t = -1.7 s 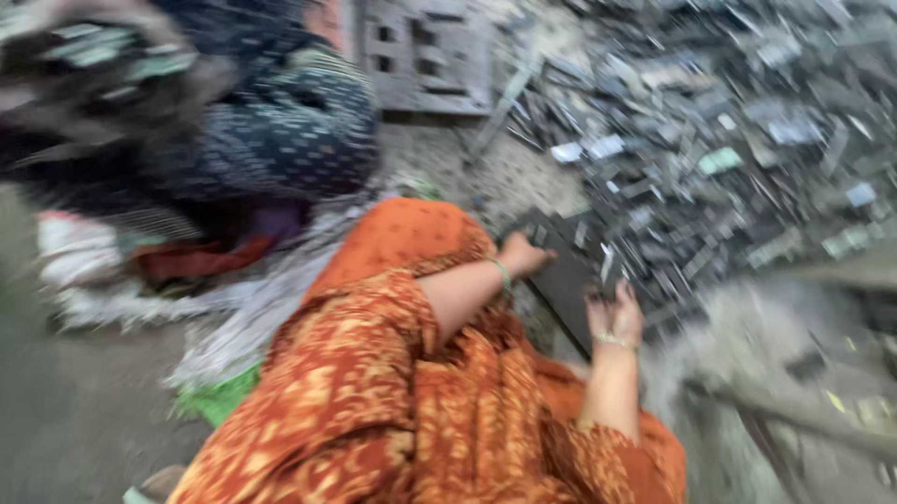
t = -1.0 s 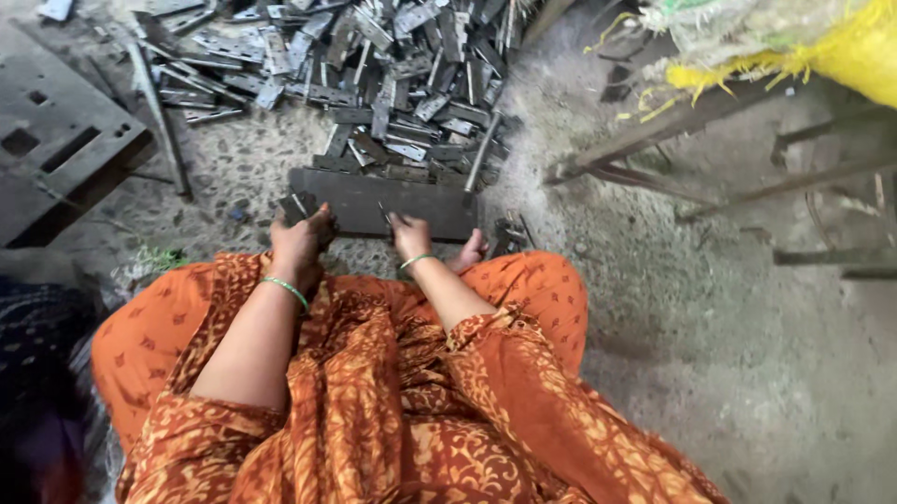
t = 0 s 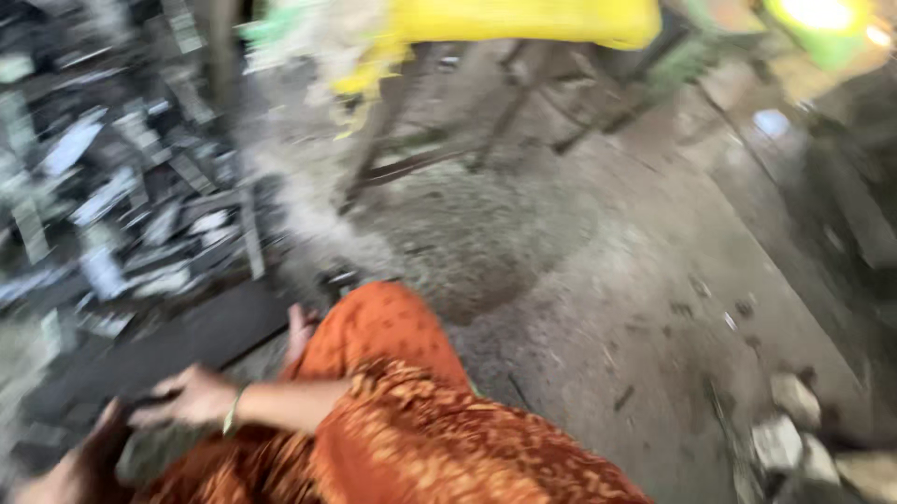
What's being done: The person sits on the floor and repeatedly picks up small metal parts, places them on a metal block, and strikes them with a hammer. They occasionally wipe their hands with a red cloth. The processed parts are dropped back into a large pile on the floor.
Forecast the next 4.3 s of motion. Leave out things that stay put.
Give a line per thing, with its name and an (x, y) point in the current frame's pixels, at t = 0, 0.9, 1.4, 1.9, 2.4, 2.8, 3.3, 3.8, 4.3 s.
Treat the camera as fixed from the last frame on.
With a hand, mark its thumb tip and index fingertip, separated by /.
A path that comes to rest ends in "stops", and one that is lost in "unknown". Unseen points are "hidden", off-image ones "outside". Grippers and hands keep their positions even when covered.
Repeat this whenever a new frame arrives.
large steel bolt used as hammer: (251, 231) (251, 231) (251, 231) (251, 231) (251, 231) (251, 231) (251, 231) (251, 231) (251, 208)
bunch of metal hinges: (56, 437) (72, 406) (93, 395) (85, 402) (63, 397) (55, 399) (55, 396) (52, 397) (44, 397)
small steel hinge: (147, 400) (123, 392) (109, 387) (104, 388) (144, 331) (119, 349) (146, 329) (120, 361) (127, 354)
left hand: (113, 384)/(84, 395) (138, 386)/(94, 385) (146, 374)/(117, 387) (136, 374)/(118, 383) (92, 374)/(83, 382) (88, 377)/(79, 382) (86, 375)/(81, 381) (85, 375)/(77, 377) (76, 374)/(71, 379)
right hand: (117, 424)/(130, 410) (147, 365)/(164, 374) (169, 356)/(175, 360) (165, 364)/(165, 364) (185, 326)/(162, 309) (168, 362)/(159, 347) (181, 340)/(187, 307) (166, 340)/(152, 351) (261, 233)/(265, 221)

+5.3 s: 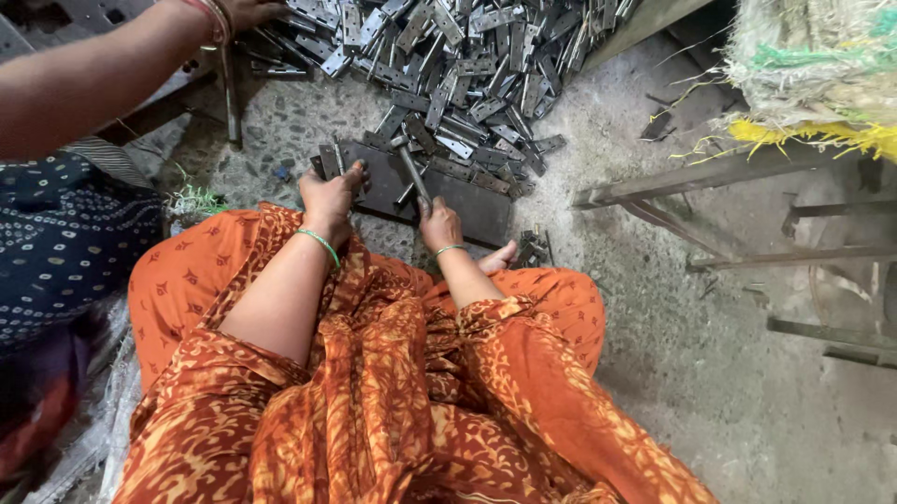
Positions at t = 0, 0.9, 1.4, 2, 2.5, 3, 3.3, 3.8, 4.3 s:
large steel bolt used as hammer: (413, 174) (442, 156) (433, 169) (437, 175) (427, 160) (421, 165) (417, 159) stops
bunch of metal hinges: (335, 161) (338, 161) (344, 163) (375, 196) (369, 191) (366, 197) (352, 189) (347, 198) (344, 201)
small steel hinge: (405, 195) (405, 195) (405, 195) (405, 195) (394, 212) (387, 215) (384, 218) (386, 209) (390, 205)
left hand: (360, 166)/(349, 163) (363, 165)/(355, 164) (370, 170)/(359, 165) (401, 222)/(379, 205) (383, 217)/(367, 197) (360, 212)/(356, 200) (361, 210)/(344, 200) (365, 220)/(343, 218) (371, 218)/(361, 220)
right hand: (420, 194)/(432, 203) (450, 184)/(458, 184) (428, 200)/(449, 202) (421, 212)/(449, 212) (405, 196)/(431, 205) (398, 205)/(419, 209) (396, 212)/(415, 196) (397, 194)/(416, 191) (394, 202)/(411, 189)

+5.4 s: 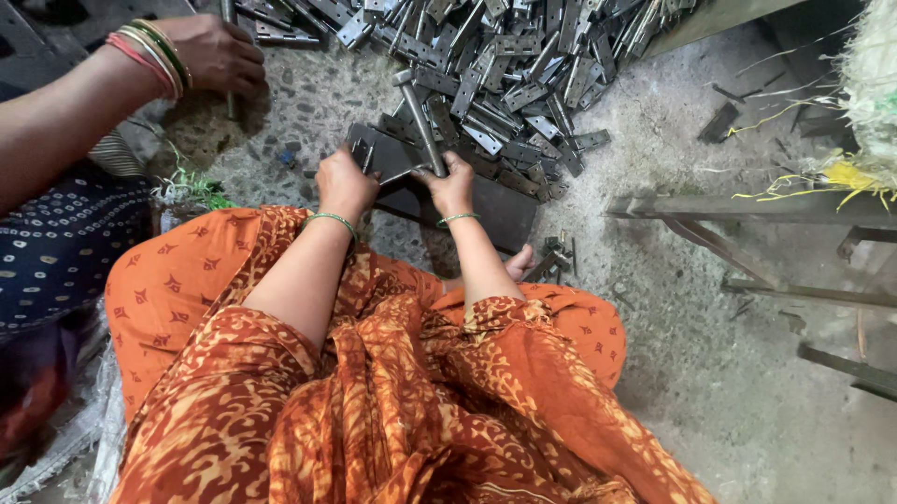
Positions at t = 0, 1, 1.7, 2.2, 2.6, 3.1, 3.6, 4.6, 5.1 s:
large steel bolt used as hammer: (422, 125) (408, 161) (419, 161) (427, 145) (426, 153) (455, 127) (459, 172) (441, 180) (457, 149)
bunch of metal hinges: (362, 155) (368, 160) (375, 150) (378, 151) (377, 147) (384, 146) (383, 143) (385, 140) (376, 105)
small steel hinge: (398, 176) (398, 174) (407, 174) (416, 171) (413, 168) (416, 165) (417, 164) (410, 158) (418, 154)
left hand: (377, 178)/(351, 155) (397, 184)/(364, 159) (404, 177)/(371, 155) (406, 177)/(370, 156) (396, 177)/(368, 154) (402, 177)/(372, 151) (408, 174)/(372, 150) (398, 165)/(372, 146) (395, 107)/(392, 106)
right hand: (409, 166)/(426, 158) (426, 183)/(438, 190) (430, 182)/(443, 188) (435, 179)/(442, 187) (431, 180)/(442, 191) (478, 158)/(485, 175) (495, 205)/(502, 183) (479, 198)/(484, 181) (495, 174)/(491, 162)

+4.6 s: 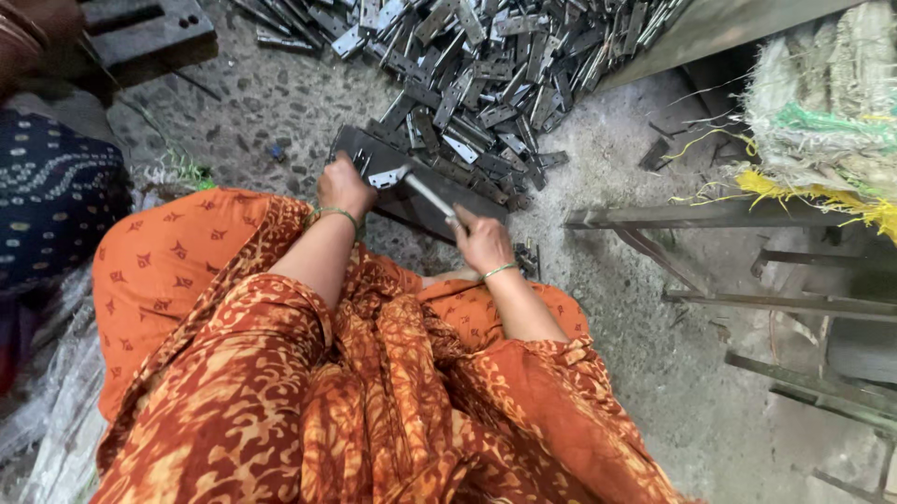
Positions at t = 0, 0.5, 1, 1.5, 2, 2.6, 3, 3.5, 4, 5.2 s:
large steel bolt used as hammer: (432, 197) (439, 171) (455, 183) stops
bunch of metal hinges: (359, 161) (354, 127) (341, 127) (339, 135) (328, 126) (338, 138) (358, 162) (362, 163) (351, 156) (352, 159)
small steel hinge: (384, 179) (393, 176) (380, 185) (386, 206) (415, 210) (426, 184) (484, 175) hidden hidden hidden
left hand: (371, 186)/(346, 166) (372, 130)/(369, 128) (362, 132)/(357, 118) (358, 136)/(355, 136) (347, 118)/(347, 119) (364, 133)/(358, 131) (383, 174)/(379, 167) (377, 173)/(374, 163) (373, 158)/(372, 158) (369, 159)/(366, 156)
right hand: (451, 221)/(455, 205) (464, 200)/(461, 188) (421, 203)/(395, 173) (400, 219)/(399, 188) (412, 214)/(421, 202) (419, 203)/(431, 196) (467, 177)/(471, 167) (445, 190)/(449, 174) (443, 185)/(446, 176) (491, 188)/(494, 183)

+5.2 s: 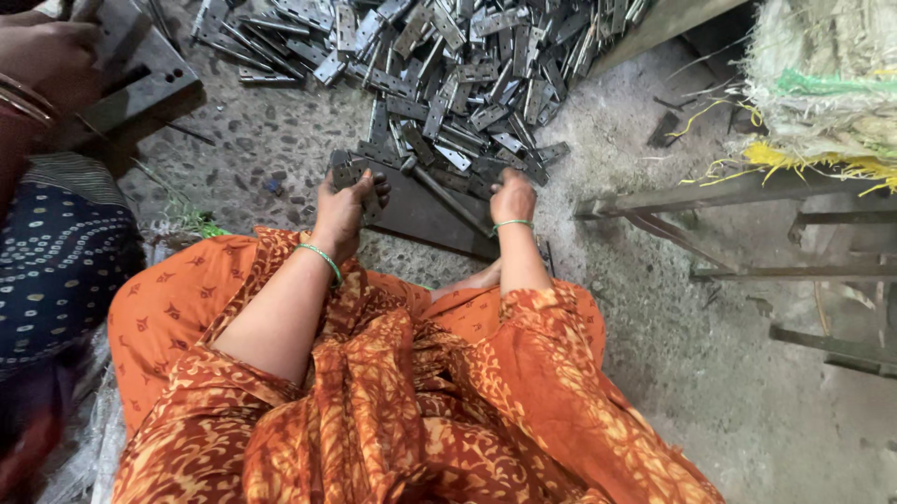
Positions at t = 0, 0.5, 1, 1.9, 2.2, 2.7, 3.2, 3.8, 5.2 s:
bunch of metal hinges: (353, 175) (343, 167) (334, 169) (357, 175) (360, 173) (351, 175) (352, 192) (378, 158) (344, 153)
small steel hinge: (489, 172) (442, 165) (411, 193) (399, 181) (399, 190) (371, 186) hidden hidden hidden
small steel hinge: hidden hidden hidden hidden hidden hidden (468, 178) (492, 138) (407, 183)
left hand: (369, 173)/(367, 170) (358, 163)/(357, 160) (364, 166)/(350, 157) (391, 189)/(363, 163) (385, 190)/(373, 165) (374, 183)/(374, 172) (379, 212)/(370, 193) (401, 169)/(388, 150) (369, 158)/(359, 151)
right hand: (498, 183)/(500, 177) (445, 181)/(440, 171) (419, 193)/(421, 193) (416, 195)/(410, 194) (418, 199)/(415, 197) (427, 172)/(431, 172) (472, 193)/(475, 166) (490, 141)/(494, 132) (425, 183)/(424, 181)

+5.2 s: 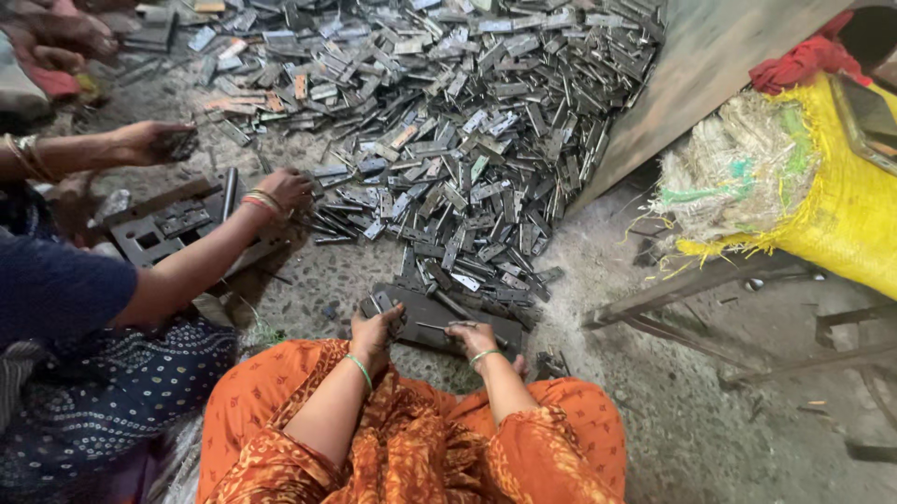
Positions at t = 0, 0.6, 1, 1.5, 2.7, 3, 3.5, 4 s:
bunch of metal hinges: (380, 304) (383, 306) (382, 306) (391, 307) (371, 312) (371, 312) (371, 318) (369, 325)
small steel hinge: (433, 328) (422, 322) (420, 331) (430, 336) (445, 319) (438, 313) (440, 335) (447, 341)
left hand: (400, 306)/(393, 301) (408, 310)/(395, 304) (410, 311)/(391, 300) (415, 315)/(389, 298) (390, 313)/(372, 299) (393, 312)/(372, 301) (396, 326)/(368, 310) (397, 331)/(366, 315)
right hand: (449, 325)/(448, 324) (437, 324)/(434, 318) (429, 325)/(426, 327) (429, 323)/(428, 333) (442, 324)/(440, 329) (439, 328)/(436, 327) (439, 330)/(446, 344) (444, 342)/(438, 343)

